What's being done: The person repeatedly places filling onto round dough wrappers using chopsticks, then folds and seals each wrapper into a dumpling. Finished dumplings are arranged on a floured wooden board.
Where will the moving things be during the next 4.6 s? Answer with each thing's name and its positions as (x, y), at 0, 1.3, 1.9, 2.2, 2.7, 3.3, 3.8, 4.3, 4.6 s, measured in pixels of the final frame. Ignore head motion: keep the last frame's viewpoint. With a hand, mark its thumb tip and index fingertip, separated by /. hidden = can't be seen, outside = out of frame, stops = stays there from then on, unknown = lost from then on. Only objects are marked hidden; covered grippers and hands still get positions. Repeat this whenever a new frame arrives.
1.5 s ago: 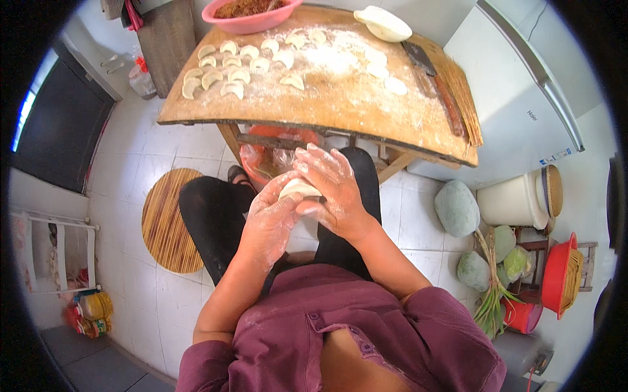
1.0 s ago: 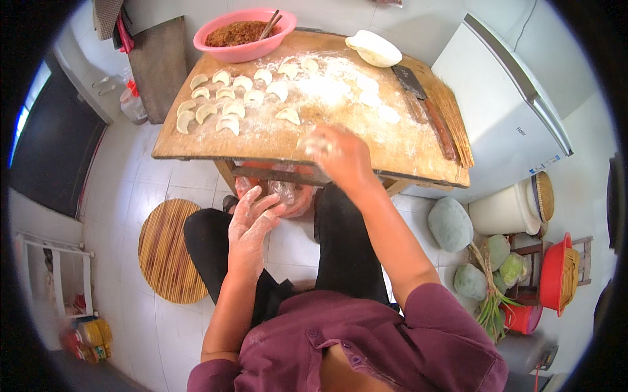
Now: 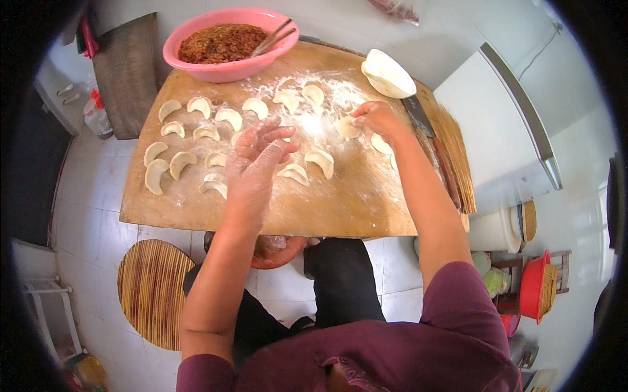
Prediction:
small round dough wrapper / dumpling: (347, 127) (246, 135) (248, 135) (244, 131) (221, 118) (217, 116) (226, 122) (236, 127) (239, 127)
pair of brown chopsticks: (275, 37) (292, 26) (288, 34) (291, 33) (288, 68) (284, 104) (295, 97) (290, 93) (293, 84)
left hand: (279, 142)/(277, 125) (243, 133)/(246, 122) (240, 129)/(246, 121) (232, 126)/(242, 118) (178, 124)/(217, 102) (173, 122)/(215, 98) (187, 121)/(221, 103) (199, 119)/(229, 107) (202, 119)/(234, 107)
right hand: (354, 125)/(353, 118) (278, 27)/(281, 30) (286, 27)/(286, 29) (297, 25)/(297, 26) (325, 54)/(314, 57) (316, 97)/(307, 97) (340, 79)/(330, 82) (326, 68)/(318, 76) (319, 57)/(312, 66)

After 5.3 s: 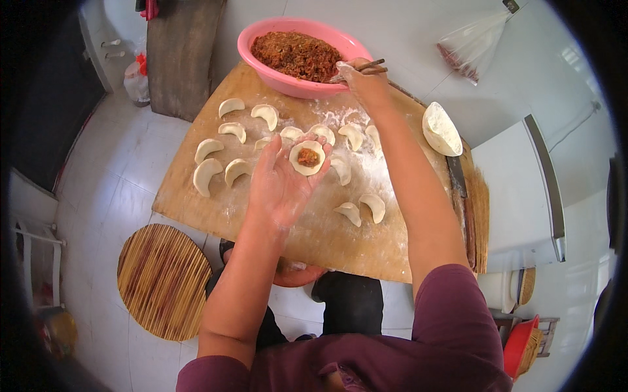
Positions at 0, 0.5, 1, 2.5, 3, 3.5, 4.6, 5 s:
small round dough wrapper / dumpling: (307, 158) (324, 165) (341, 182) (340, 176) (339, 179) (335, 181) (337, 188) (340, 176)
left hand: (275, 137)/(310, 136) (279, 136)/(330, 138) (295, 142)/(349, 149) (310, 148)/(349, 153) (337, 170)/(348, 163) (334, 169)/(347, 159) (347, 193)/(337, 149) (340, 186)/(337, 165)
right hand: (342, 65)/(344, 71) (347, 173)/(359, 151) (314, 208)/(331, 171) (352, 204)/(356, 190) (348, 204)/(344, 196) (346, 191)/(348, 181) (349, 191)/(349, 180) (351, 184)/(359, 168)

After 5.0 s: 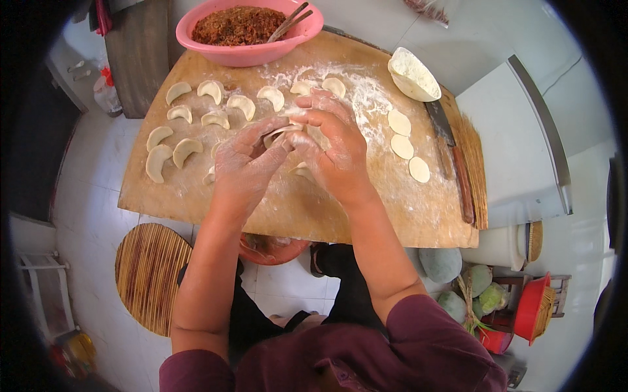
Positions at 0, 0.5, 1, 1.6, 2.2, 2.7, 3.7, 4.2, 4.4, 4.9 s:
small round dough wrapper / dumpling: (283, 132) (279, 122) (283, 123) (283, 126) (285, 140) (283, 145) (288, 146) (295, 146) (304, 150) (301, 150)
left hand: (285, 144)/(281, 123) (273, 134)/(270, 113) (278, 135)/(274, 114) (279, 139)/(277, 119) (284, 145)/(283, 124) (289, 156)/(285, 126) (293, 157)/(298, 136) (296, 160)/(301, 143) (296, 165)/(303, 150) (294, 162)/(298, 145)
right hand: (295, 139)/(299, 119) (292, 138)/(297, 123) (297, 136)/(298, 119) (294, 140)/(294, 116) (291, 147)/(284, 130) (292, 151)/(290, 139) (294, 151)/(292, 142) (293, 154)/(291, 143) (291, 159)/(285, 146) (284, 161)/(274, 143)

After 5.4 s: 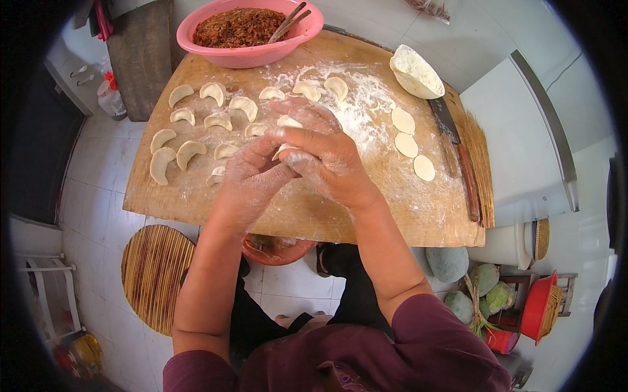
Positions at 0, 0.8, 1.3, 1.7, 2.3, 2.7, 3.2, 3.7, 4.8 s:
small round dough wrapper / dumpling: (289, 149) (283, 148) (279, 144) (287, 134) (313, 136) (357, 113) (340, 127) stops
larger round dough wrapper: (402, 121) (402, 121) (402, 121) (402, 121) (402, 121) (402, 121) (400, 118) (400, 122) (269, 120)
left hand: (297, 162)/(299, 138) (287, 157)/(288, 127) (288, 155)/(286, 121) (274, 142)/(276, 121) (288, 155)/(283, 123) (285, 140)/(275, 107) (273, 134)/(268, 105) (273, 130)/(265, 104) (265, 120)/(269, 111)
right hand: (284, 161)/(273, 141) (285, 160)/(277, 131) (290, 146)/(285, 118) (342, 140)/(296, 104) (299, 151)/(300, 126) (346, 124)/(351, 112) (404, 118)/(402, 109) (400, 121)/(401, 115) (273, 19)/(280, 22)

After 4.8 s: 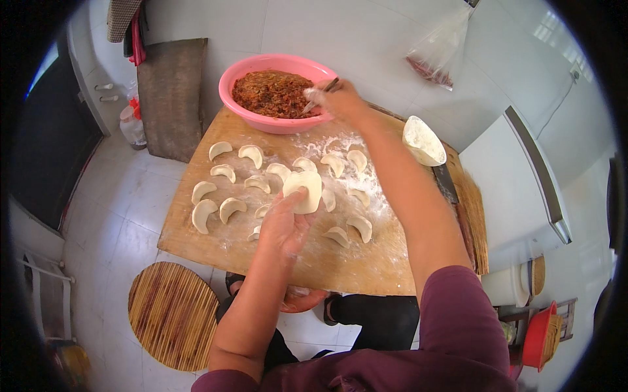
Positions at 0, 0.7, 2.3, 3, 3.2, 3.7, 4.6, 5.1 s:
larger round dough wrapper: (303, 191) (290, 198) (287, 197) (286, 195) (283, 194) (281, 193) (278, 188) (264, 177)
pair of brown chopsticks: (322, 95) (316, 71) (349, 99) (346, 105) (344, 107) (346, 107) (349, 104) (326, 160)
left hand: (297, 189)/(299, 179) (285, 195)/(290, 186) (281, 193)/(288, 184) (277, 191)/(285, 183) (273, 191)/(282, 182) (269, 188)/(281, 178) (251, 182)/(275, 173) (218, 183)/(261, 156)
right hand: (304, 93)/(308, 95) (304, 70)/(307, 73) (355, 90)/(354, 88) (354, 97)/(352, 96) (354, 97)/(352, 97) (357, 99)/(354, 97) (362, 97)/(360, 95) (365, 153)/(356, 147)

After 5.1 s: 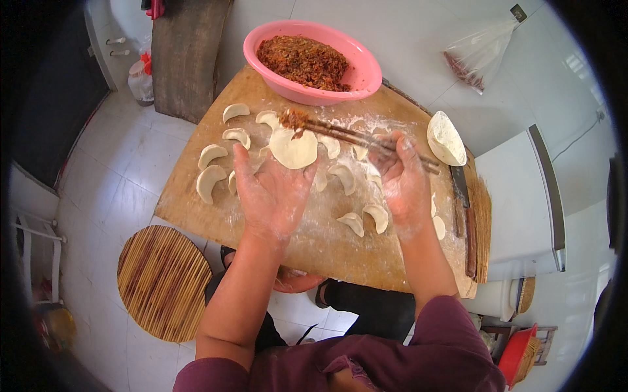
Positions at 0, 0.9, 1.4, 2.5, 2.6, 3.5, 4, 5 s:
larger round dough wrapper: (293, 147) (286, 149) (297, 156) (296, 160) (296, 160) (295, 160) (296, 160) (284, 150)
pair of brown chopsticks: (365, 141) (384, 155) (381, 135) (372, 84) (374, 85) (375, 85) (374, 89) (374, 139)
left hand: (236, 146)/(288, 123) (235, 144)/(285, 125) (256, 145)/(293, 133) (260, 148)/(294, 141) (260, 147)/(293, 140) (258, 148)/(293, 141) (259, 148)/(294, 142) (241, 142)/(282, 129)
right hand: (402, 141)/(393, 133) (421, 149)/(411, 142) (414, 114)/(406, 111) (378, 75)/(375, 73) (382, 76)/(379, 73) (382, 73)/(381, 72) (381, 79)/(380, 78) (402, 130)/(397, 122)

